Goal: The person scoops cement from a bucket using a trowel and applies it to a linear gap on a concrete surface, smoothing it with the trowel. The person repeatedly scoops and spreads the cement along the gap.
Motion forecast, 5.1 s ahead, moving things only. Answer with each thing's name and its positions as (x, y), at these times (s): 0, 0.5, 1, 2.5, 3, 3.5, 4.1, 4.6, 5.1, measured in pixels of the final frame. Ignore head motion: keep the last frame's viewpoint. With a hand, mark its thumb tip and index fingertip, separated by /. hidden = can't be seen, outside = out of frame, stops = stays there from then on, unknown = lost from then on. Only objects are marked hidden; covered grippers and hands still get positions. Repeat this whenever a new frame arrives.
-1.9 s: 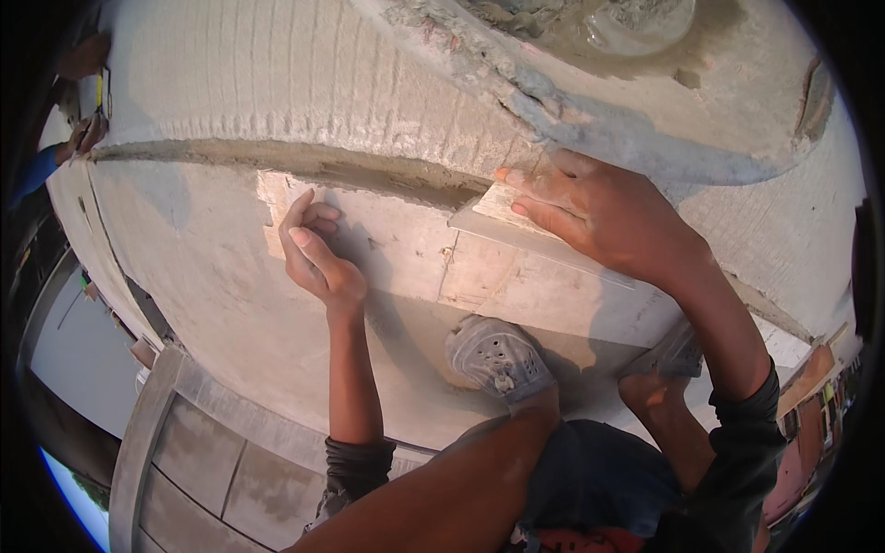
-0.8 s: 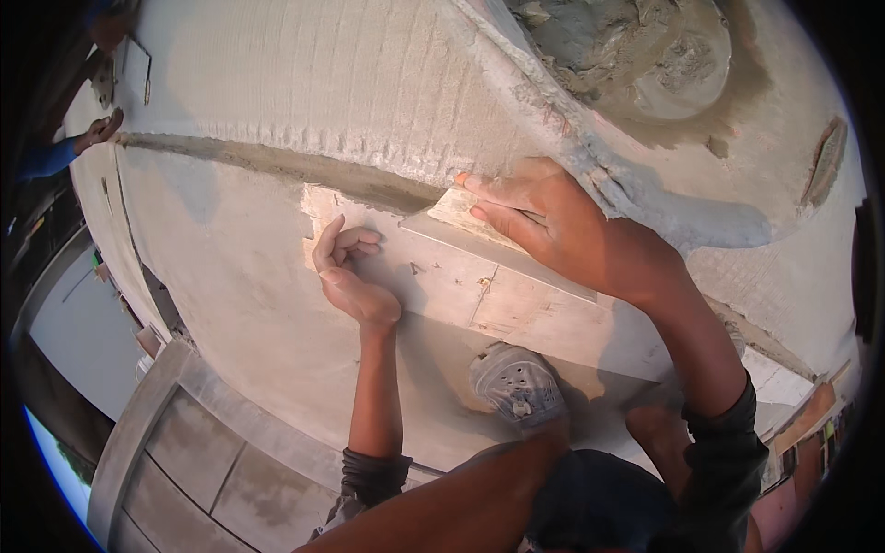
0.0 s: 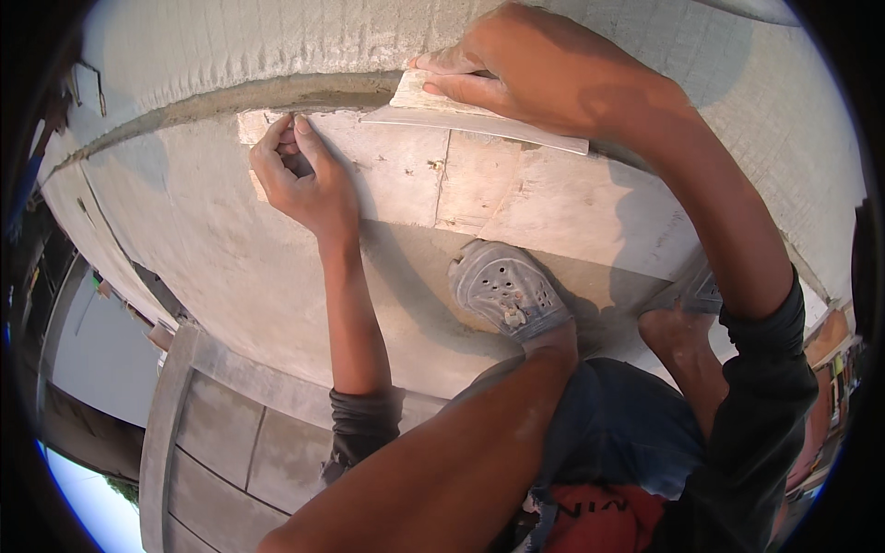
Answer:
steel trowel with wooden handle: (463, 111) (667, 173) (419, 89) (486, 110) (663, 159) (507, 115) (458, 108) (343, 95) (614, 149)
left hand: (305, 121)/(294, 116) (303, 125)/(294, 120) (305, 125)/(297, 115) (305, 124)/(298, 112) (301, 125)/(295, 114) (303, 120)/(297, 109) (311, 125)/(301, 112) (297, 159)/(279, 131) (294, 163)/(279, 130)
right hand: (459, 88)/(483, 82) (655, 144)/(642, 124) (403, 64)/(414, 49) (457, 93)/(484, 80) (642, 136)/(614, 104) (492, 92)/(503, 72) (446, 78)/(427, 51) (328, 80)/(366, 67) (595, 130)/(590, 104)

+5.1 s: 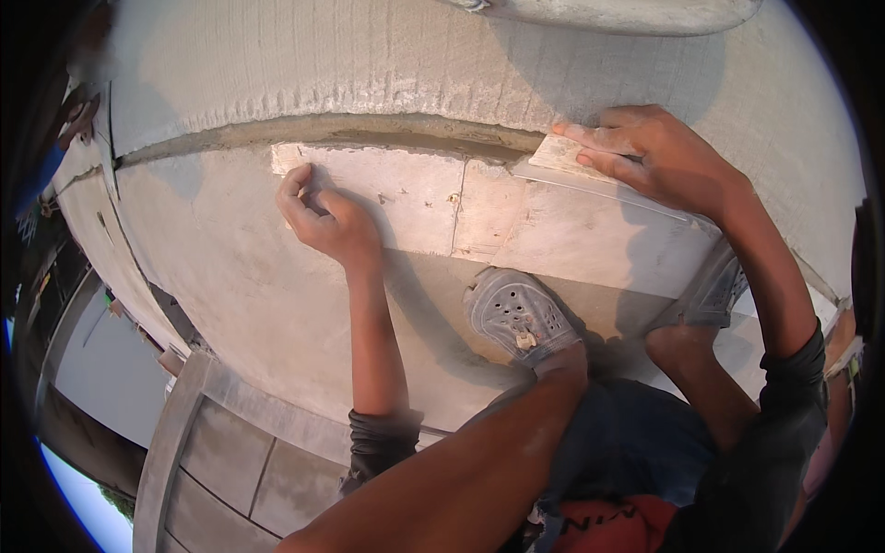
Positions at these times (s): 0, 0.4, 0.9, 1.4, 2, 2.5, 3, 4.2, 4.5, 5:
steel trowel with wooden handle: (606, 176) (607, 176) (704, 217) hidden outside (596, 5) outside (566, 177) (577, 175) (553, 162)
cement-crusted bucket of wet cement: (615, 12) (615, 12) (615, 12) outside outside (643, 14) (654, 5) outside stops
left hand: (319, 197)/(306, 165) (313, 196)/(306, 170) (312, 195)/(306, 169) outside (552, 31)/outside (586, 85)/outside outside (382, 164)/(330, 177) (396, 160)/(335, 173) (399, 161)/(334, 174)
right hand: (586, 159)/(582, 137) (604, 161)/(590, 140) (698, 209)/(688, 182) unknown

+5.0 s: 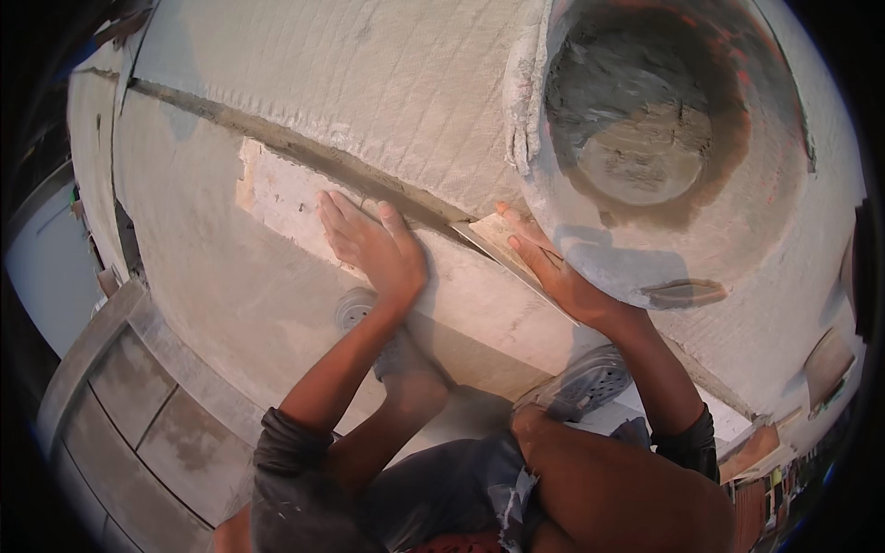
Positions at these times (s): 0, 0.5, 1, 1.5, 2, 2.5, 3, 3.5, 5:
steel trowel with wooden handle: (512, 256) (551, 299) (474, 235) (594, 307) (540, 279) (464, 215) (605, 304) (435, 214) (538, 278)
right hand: (531, 261)/(520, 222) (554, 288)/(543, 256) (468, 222)/(472, 200) (593, 289)/(582, 268) (535, 264)/(529, 238) (457, 208)/(461, 188) (593, 293)/(591, 263) (429, 200)/(429, 179) (544, 272)/(538, 250)

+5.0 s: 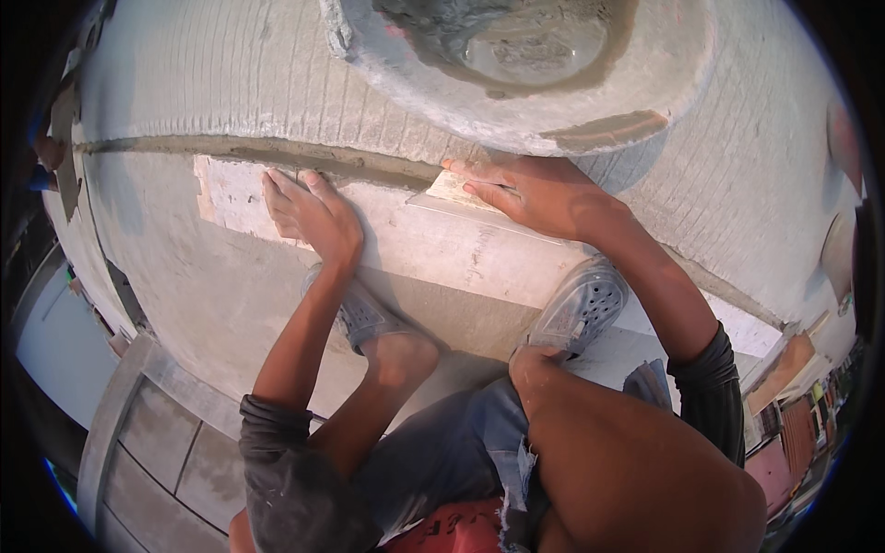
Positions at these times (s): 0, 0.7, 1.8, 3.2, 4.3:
steel trowel with wooden handle: (480, 203) (354, 170) (249, 155) (683, 272) (608, 105)
cement-crusted bucket of wet cement: (523, 48) (523, 48) (523, 48) (523, 48) (657, 88)
left hand: (311, 174)/(268, 173) (310, 187)/(276, 176) (306, 198)/(278, 184) (274, 128)/(254, 117) (638, 149)/outside
right hand: (479, 192)/(475, 179) (339, 157)/(333, 139) (233, 144)/(256, 138) (672, 253)/(653, 241) (614, 79)/(604, 75)

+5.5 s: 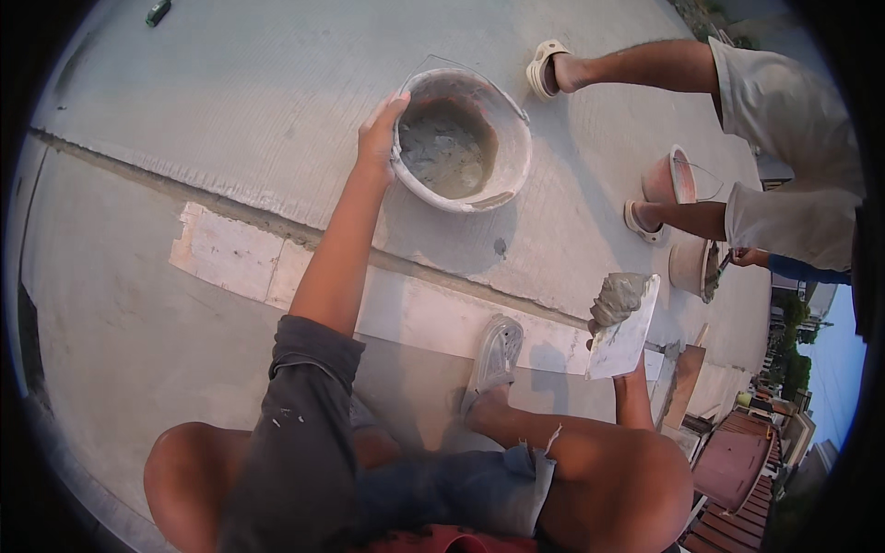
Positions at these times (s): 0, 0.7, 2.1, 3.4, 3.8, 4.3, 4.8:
steel trowel with wooden handle: (622, 329) (482, 285) (468, 272) (480, 297) (515, 289) (418, 283) (448, 276)
cement-crusted bucket of wet cement: (459, 141) (453, 159) stops
left hand: (409, 92)/(415, 97) (332, 280)/(300, 265) (337, 281)/(307, 264) stops
right hand: (629, 299)/(608, 288) (474, 272)/(466, 274) (463, 259)/(448, 258) (477, 289)/(470, 289) (499, 274)/(486, 277) (420, 277)/(406, 263) (451, 260)/(437, 256)

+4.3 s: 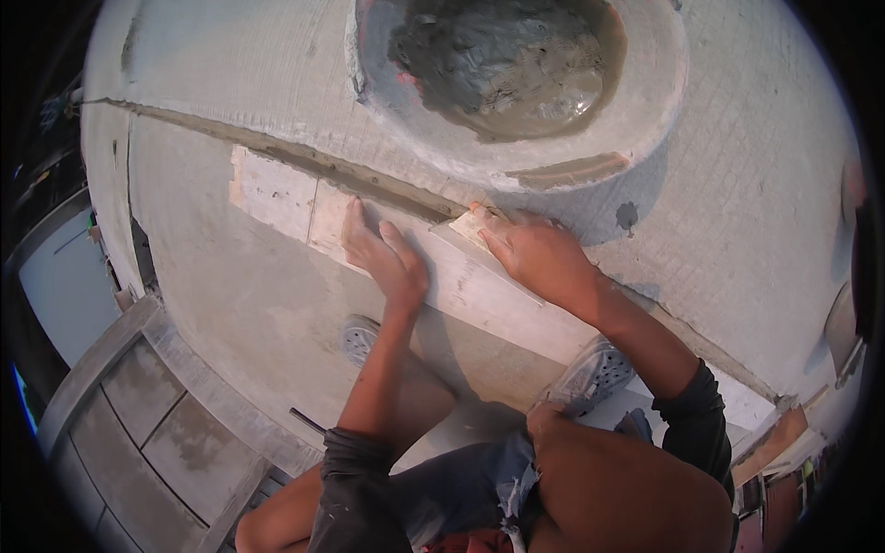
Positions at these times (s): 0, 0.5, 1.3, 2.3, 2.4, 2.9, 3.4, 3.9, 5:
steel trowel with wooden handle: (487, 243) (522, 249) (631, 300) (596, 286) (631, 301) (594, 297) (583, 277) (590, 275) (609, 298)
right hand: (486, 239)/(480, 210) (526, 230)/(518, 212) (619, 286)/(621, 280) (589, 278)/(596, 269) (624, 288)/(629, 283) (597, 288)/(599, 286) (585, 269)/(583, 248) (589, 263)/(580, 250) (604, 284)/(593, 265)

